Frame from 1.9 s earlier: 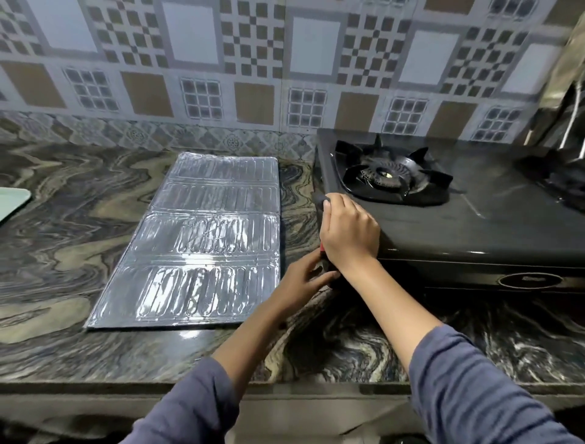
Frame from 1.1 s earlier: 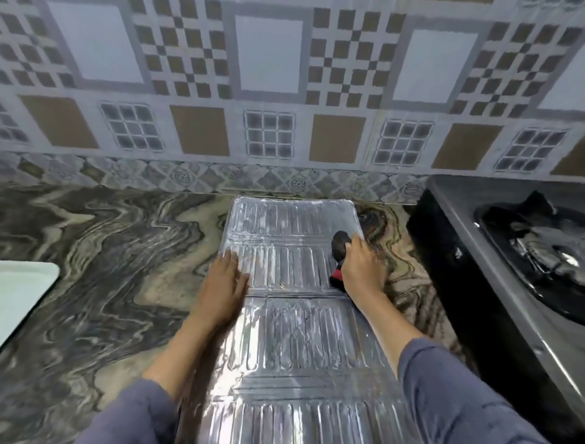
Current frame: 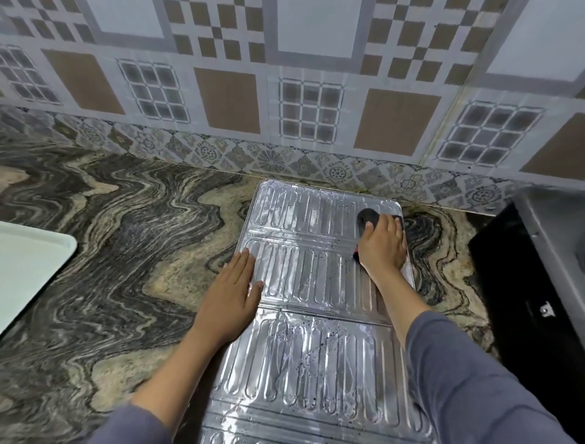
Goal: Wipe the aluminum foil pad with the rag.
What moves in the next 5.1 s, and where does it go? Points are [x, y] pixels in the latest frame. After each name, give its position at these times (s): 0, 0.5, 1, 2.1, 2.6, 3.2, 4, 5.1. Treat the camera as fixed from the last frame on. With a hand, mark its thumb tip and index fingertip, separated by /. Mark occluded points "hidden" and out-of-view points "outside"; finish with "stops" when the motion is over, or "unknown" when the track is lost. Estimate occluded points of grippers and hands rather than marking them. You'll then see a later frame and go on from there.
black rag with red stripe: [368, 222] [340, 201] [280, 195] [276, 239] [352, 240] [301, 242] [248, 237] [350, 262]
left hand: [260, 281]/[251, 250] [260, 279]/[251, 250] [260, 278]/[250, 248] [260, 278]/[248, 247] [260, 279]/[249, 249] [257, 277]/[249, 249] [234, 297]/[228, 264] [235, 295]/[227, 264]
right hand: [372, 224]/[383, 215] [343, 204]/[356, 193] [281, 198]/[292, 184] [280, 241]/[270, 225] [356, 245]/[365, 230] [302, 249]/[312, 229] [246, 241]/[258, 224] [354, 264]/[359, 248]

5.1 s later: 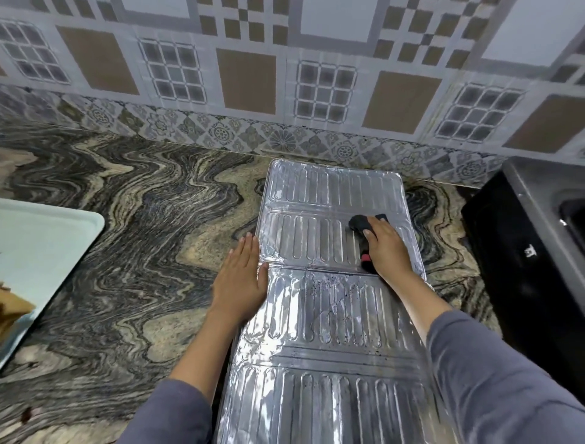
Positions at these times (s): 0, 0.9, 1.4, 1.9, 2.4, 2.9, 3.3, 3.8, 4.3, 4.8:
black rag with red stripe: [363, 229] [275, 249] [298, 260] [373, 265] [366, 276] [303, 304] [305, 302] [306, 302] [372, 294] [399, 344]
left hand: [266, 259]/[255, 233] [265, 260]/[254, 233] [266, 260]/[254, 234] [266, 261]/[254, 235] [267, 262]/[254, 235] [267, 261]/[254, 235] [271, 275]/[271, 265] [267, 344]/[257, 308] stops
right hand: [367, 230]/[369, 217] [278, 249]/[271, 238] [301, 269]/[293, 246] [378, 274]/[372, 251] [361, 286]/[358, 261] [304, 321]/[296, 293] [312, 318]/[302, 290] [311, 313]/[306, 283] [375, 306]/[379, 278] [394, 356]/[413, 327]

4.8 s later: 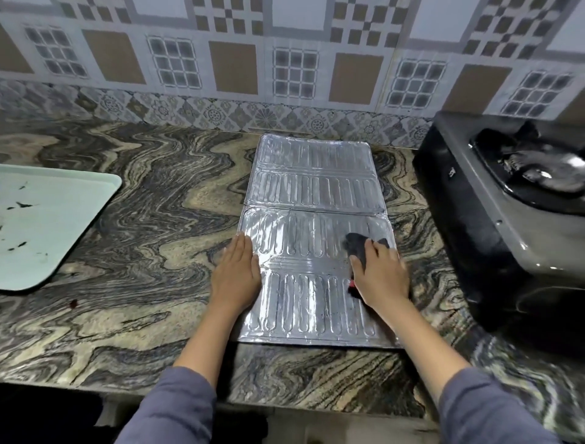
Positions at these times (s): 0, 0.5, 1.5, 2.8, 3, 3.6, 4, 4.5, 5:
black rag with red stripe: [359, 248] [358, 248] [296, 245] [235, 279] [235, 294] [328, 298] [364, 297] [376, 288] [309, 249]
left hand: [254, 253]/[246, 232] [245, 262]/[239, 235] [239, 288]/[232, 256] [246, 343]/[221, 288] [248, 348]/[220, 292] [248, 341]/[221, 291] [247, 331]/[221, 290] [241, 324]/[224, 288] [240, 326]/[223, 288]
right hand: [355, 254]/[370, 237] [354, 256]/[368, 239] [287, 252]/[299, 232] [237, 295]/[230, 268] [237, 313]/[231, 283] [329, 312]/[327, 280] [364, 310]/[371, 281] [376, 298]/[389, 273] [301, 259]/[312, 235]

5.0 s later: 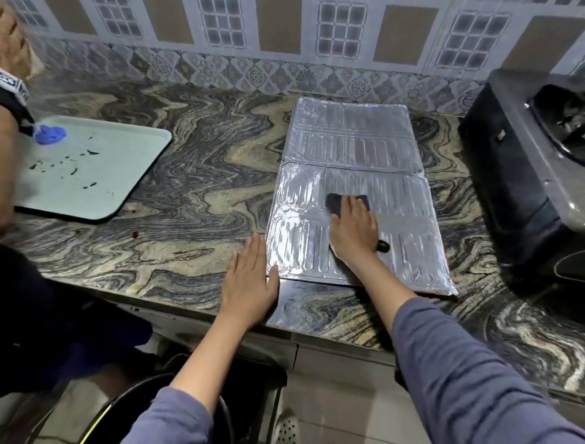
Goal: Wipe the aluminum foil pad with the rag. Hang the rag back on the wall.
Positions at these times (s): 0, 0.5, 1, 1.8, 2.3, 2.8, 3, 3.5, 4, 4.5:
black rag with red stripe: [342, 206] [316, 249] [320, 253] [372, 248] [515, 190] [424, 54] outside outside outside outside
left hand: [275, 265]/[260, 232] [274, 265]/[259, 233] [275, 266]/[260, 235] [354, 208]/[355, 185] [507, 109]/[516, 97] outside outside outside outside outside
right hand: [334, 213]/[346, 193] [323, 251]/[324, 225] [330, 242]/[333, 228] [376, 214]/[369, 209] [517, 124]/[516, 114] [463, 6]/[454, 7] outside outside outside outside

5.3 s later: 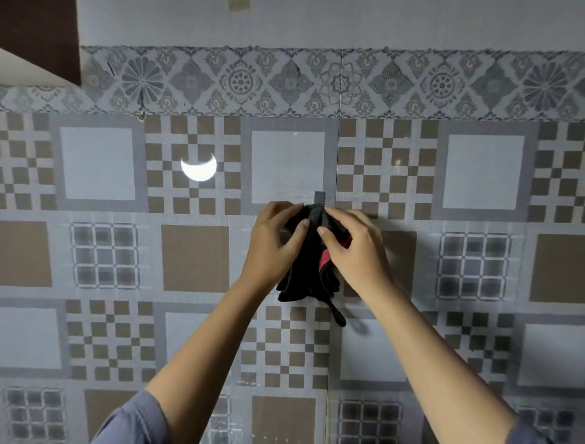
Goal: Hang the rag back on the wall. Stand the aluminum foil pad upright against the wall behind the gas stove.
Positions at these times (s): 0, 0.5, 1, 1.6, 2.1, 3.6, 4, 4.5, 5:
left hand: [307, 218]/[305, 200] [308, 228]/[306, 211] outside/[132, 401] unknown
right hand: [320, 224]/[326, 203] [326, 225]/[326, 206] [185, 411]/[189, 355] outside outside outside [377, 399]/[363, 403] [388, 397]/[368, 378] [358, 403]/[337, 389]

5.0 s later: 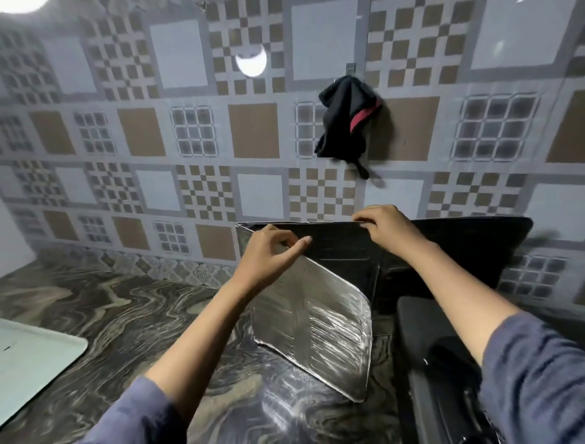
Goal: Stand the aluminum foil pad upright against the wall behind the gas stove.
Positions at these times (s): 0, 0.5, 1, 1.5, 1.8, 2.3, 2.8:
folding aluminum foil pad: [366, 279] [394, 270] [434, 270] [475, 271] [479, 270] [469, 267] [473, 269]
left hand: [310, 236]/[304, 250] [297, 221]/[272, 203] [332, 219]/[323, 210] [374, 213]/[374, 204] [384, 209]/[375, 201] [385, 207]/[376, 202] [380, 203]/[375, 199]
right hand: [365, 223]/[352, 216] [397, 220]/[382, 214] [450, 215]/[438, 208] [476, 211]/[468, 207] [484, 211]/[478, 208] [473, 212]/[475, 209] [469, 219]/[471, 211]

